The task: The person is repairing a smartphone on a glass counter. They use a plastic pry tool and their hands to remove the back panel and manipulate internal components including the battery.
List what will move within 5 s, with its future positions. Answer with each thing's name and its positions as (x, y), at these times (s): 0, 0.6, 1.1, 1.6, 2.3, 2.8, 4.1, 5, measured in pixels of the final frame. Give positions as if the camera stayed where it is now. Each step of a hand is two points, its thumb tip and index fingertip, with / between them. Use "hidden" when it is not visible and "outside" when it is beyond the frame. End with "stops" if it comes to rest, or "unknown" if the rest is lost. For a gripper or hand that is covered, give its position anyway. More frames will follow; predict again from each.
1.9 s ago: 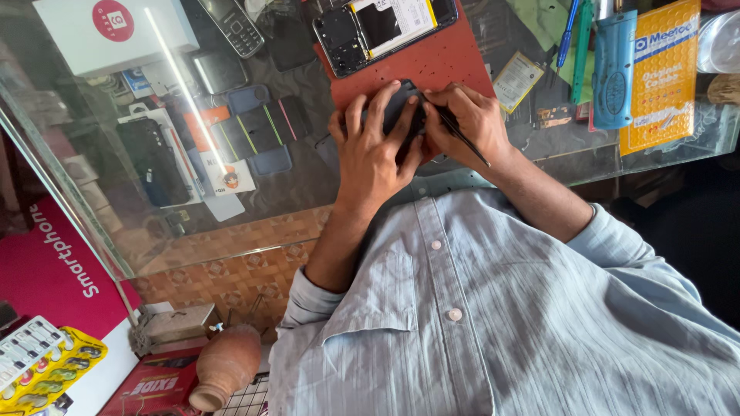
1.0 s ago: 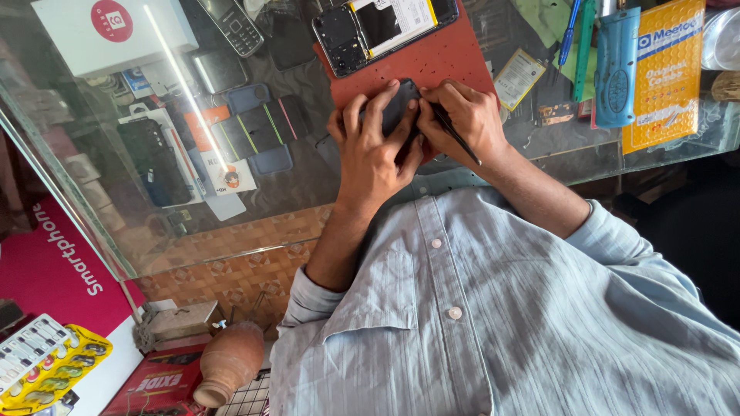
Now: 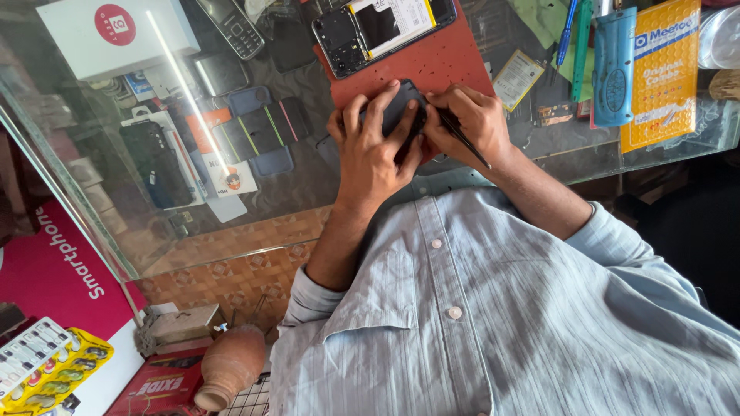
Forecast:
thin black pry tool: (461, 136) (468, 137) (456, 135) (455, 134) (463, 128) (463, 126) (472, 131) (451, 122)
right hand: (429, 112)/(434, 100) (432, 106)/(439, 99) (426, 106)/(431, 98) (427, 108)/(432, 101) (433, 102)/(440, 94) (430, 106)/(435, 95) (439, 105)/(445, 99) (422, 97)/(427, 88)

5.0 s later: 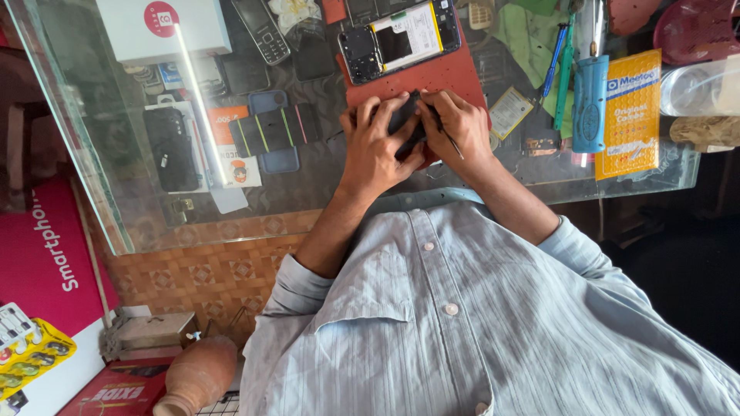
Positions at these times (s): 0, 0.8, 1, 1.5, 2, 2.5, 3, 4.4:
thin black pry tool: (444, 132) (454, 131) (460, 127) (459, 129) (452, 125) (483, 130) (479, 134) (448, 142)
left hand: (419, 148)/(415, 120) (419, 149)/(419, 117) (419, 148)/(417, 115) (420, 149)/(418, 116) (419, 150)/(418, 116) (415, 108)/(413, 90) (414, 132)/(413, 124) (363, 139)/(335, 92)
right hand: (421, 106)/(426, 99) (427, 107)/(433, 102) (428, 100)/(435, 94) (429, 105)/(435, 101) (426, 105)/(431, 98) (443, 102)/(445, 103) (436, 124)/(434, 128) (415, 126)/(443, 91)

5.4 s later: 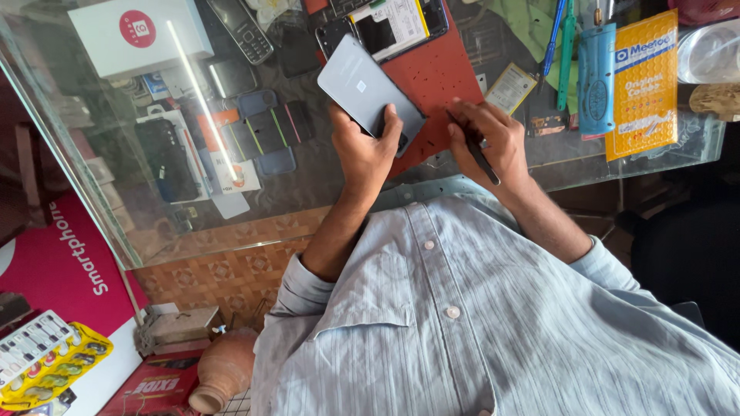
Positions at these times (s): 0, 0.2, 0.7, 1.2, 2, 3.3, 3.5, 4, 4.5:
thin black pry tool: (476, 153) (481, 162) (463, 158) (465, 155) (471, 154) (463, 128) (473, 117) (459, 137) (460, 150)
left hand: (392, 106)/(361, 94) (390, 106)/(355, 90) (387, 108)/(334, 75) (388, 107)/(335, 71) (390, 106)/(342, 69) (390, 103)/(358, 80) (388, 104)/(347, 69) (401, 111)/(366, 90) (400, 121)/(366, 100)
right hand: (455, 127)/(454, 104) (450, 137)/(453, 128) (435, 131)/(434, 124) (433, 131)/(436, 125) (434, 130)/(437, 123) (422, 116)/(422, 105) (433, 118)/(428, 110) (428, 119)/(426, 110) (421, 134)/(425, 118)

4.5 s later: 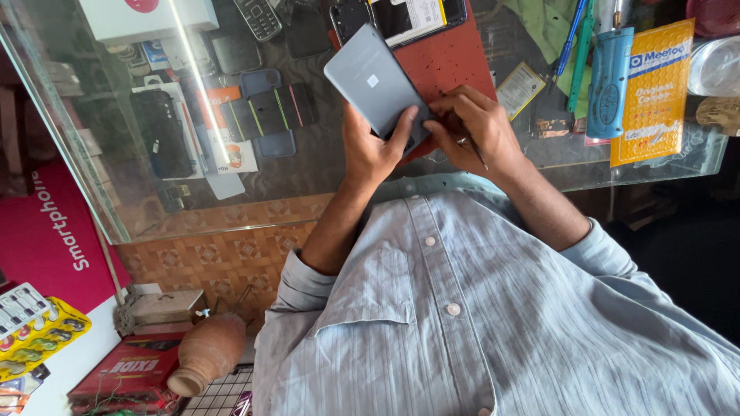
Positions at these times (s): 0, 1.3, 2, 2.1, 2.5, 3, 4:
gray phone back panel: (380, 88) (366, 104) (383, 101) (380, 101) (386, 104) (404, 106) (398, 124)
thin black pry tool: (472, 143) (479, 171) (495, 161) (485, 164) (460, 182) (453, 171) (495, 156)
left hand: (413, 110)/(380, 86) (403, 129)/(364, 96) (414, 132)/(372, 83) (413, 130)/(371, 86) (415, 133)/(377, 94) (424, 138)/(390, 100) (421, 156)/(393, 111)
right hand: (434, 125)/(439, 109) (441, 152)/(441, 144) (459, 137)/(453, 140) (446, 138)/(448, 141) (441, 144)/(443, 142) (430, 152)/(442, 137) (467, 130)/(466, 129)

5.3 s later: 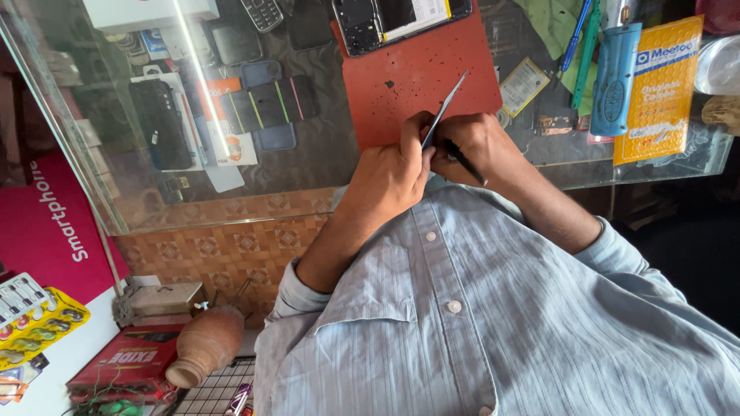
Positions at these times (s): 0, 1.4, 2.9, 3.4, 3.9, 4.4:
gray phone back panel: (443, 112) (387, 103) stops
thin black pry tool: (464, 162) (472, 158) (463, 152) (458, 150) (450, 135) (451, 133)
left hand: (431, 148)/(423, 118) (411, 109)/(396, 85) (411, 110)/(356, 72) (412, 111)/(351, 73) (412, 114)/(342, 74) (412, 111)/(343, 73)
right hand: (441, 153)/(442, 149) (445, 132)/(449, 126) (436, 118)/(444, 118) (432, 116)/(435, 114) (426, 103)/(430, 104) (424, 99)/(430, 100)

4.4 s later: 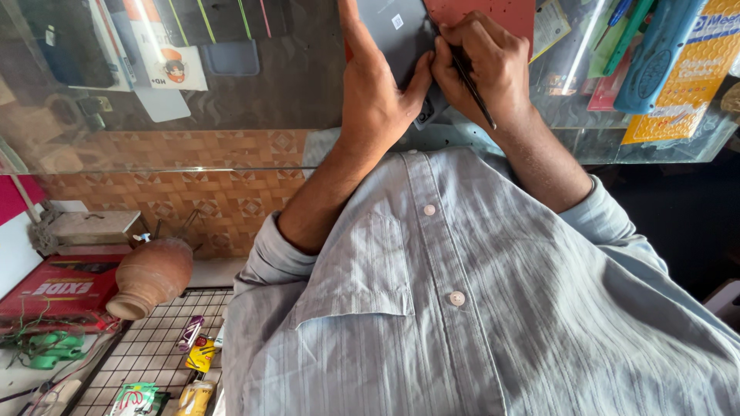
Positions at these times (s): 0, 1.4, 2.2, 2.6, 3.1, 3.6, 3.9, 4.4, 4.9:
thin black pry tool: (473, 90) (460, 58) (455, 43) (450, 46) (446, 49) (451, 51) (453, 48) (455, 47) (463, 43)
right hand: (447, 42)/(455, 44) (426, 8)/(437, 5) (421, 4)/outside (420, 0)/outside outside (423, 0)/outside outside outside (422, 5)/(439, 3)

